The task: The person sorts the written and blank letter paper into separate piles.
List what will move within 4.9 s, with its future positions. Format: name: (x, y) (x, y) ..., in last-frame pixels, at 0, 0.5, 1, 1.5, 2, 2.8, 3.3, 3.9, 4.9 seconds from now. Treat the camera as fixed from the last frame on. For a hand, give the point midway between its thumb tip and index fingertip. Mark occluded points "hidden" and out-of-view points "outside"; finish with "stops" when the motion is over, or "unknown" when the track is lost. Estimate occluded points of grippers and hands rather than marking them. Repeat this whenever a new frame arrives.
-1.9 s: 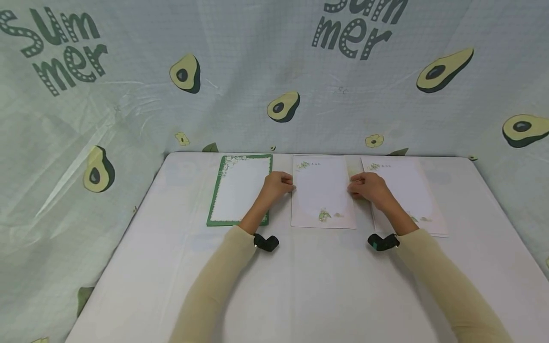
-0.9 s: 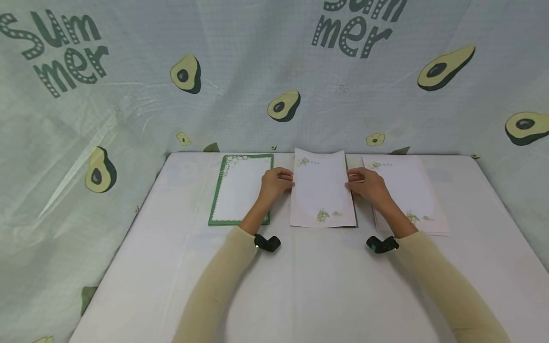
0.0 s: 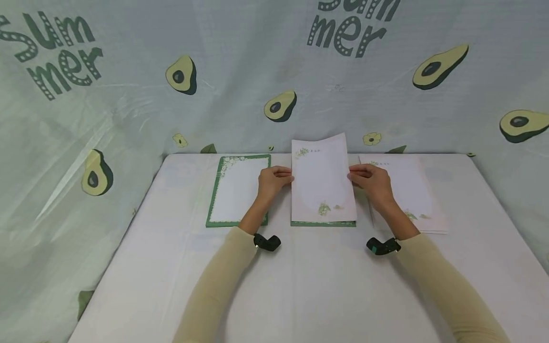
pink floral letter paper: (322, 180) (333, 179) (341, 178) (353, 177) (368, 177) (389, 186) (400, 189) (406, 187) (402, 185)
left hand: (290, 174) (299, 175) (307, 174) (317, 173) (330, 175) (349, 183) (361, 185) (367, 185) (364, 179)
right hand: (346, 171) (358, 173) (368, 171) (384, 169) (400, 171) (423, 180) (434, 182) (436, 179) (431, 176)

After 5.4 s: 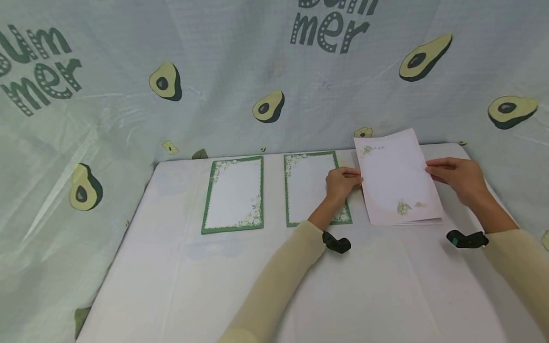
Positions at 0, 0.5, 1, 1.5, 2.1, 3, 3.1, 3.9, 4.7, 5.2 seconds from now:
left hand: (358, 176) (360, 178) (361, 181) (359, 184) (328, 176) (273, 183) (273, 183) (282, 181) stops
right hand: (423, 166) (422, 167) (421, 170) (422, 175) (416, 172) (352, 180) (349, 181) (337, 180) (340, 176) (337, 171)

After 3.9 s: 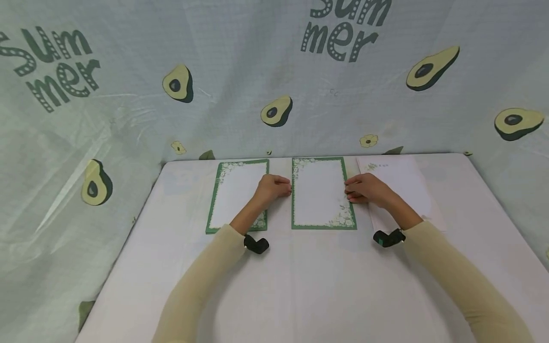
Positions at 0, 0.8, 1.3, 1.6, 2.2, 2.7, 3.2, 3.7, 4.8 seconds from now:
green-bordered letter paper: (322, 192) (323, 192) (320, 191) (320, 192) (319, 192) (320, 192) (320, 191) (318, 187) (313, 183)
left hand: (288, 185) (290, 185) (288, 185) (287, 185) (287, 183) (288, 183) (287, 183) (285, 180) (279, 177)

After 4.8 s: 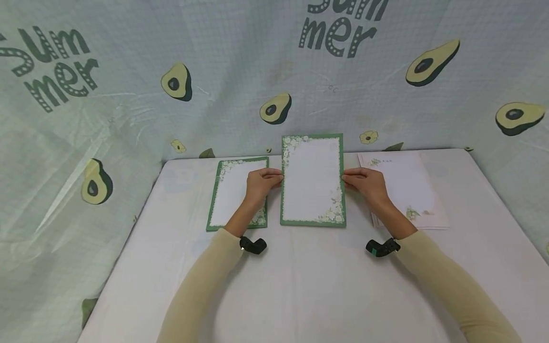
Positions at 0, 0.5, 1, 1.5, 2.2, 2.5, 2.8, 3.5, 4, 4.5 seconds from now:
green-bordered letter paper: (313, 180) (307, 179) (300, 179) (295, 177) (288, 177) (286, 176) (281, 175) (265, 176) (256, 177) (248, 179)
left hand: (278, 175) (273, 174) (266, 173) (261, 172) (254, 170) (251, 170) (248, 170) (232, 170) (223, 171) (215, 173)
right hand: (340, 174) (334, 174) (328, 173) (323, 173) (316, 173) (313, 172) (310, 171) (294, 172) (284, 173) (276, 174)

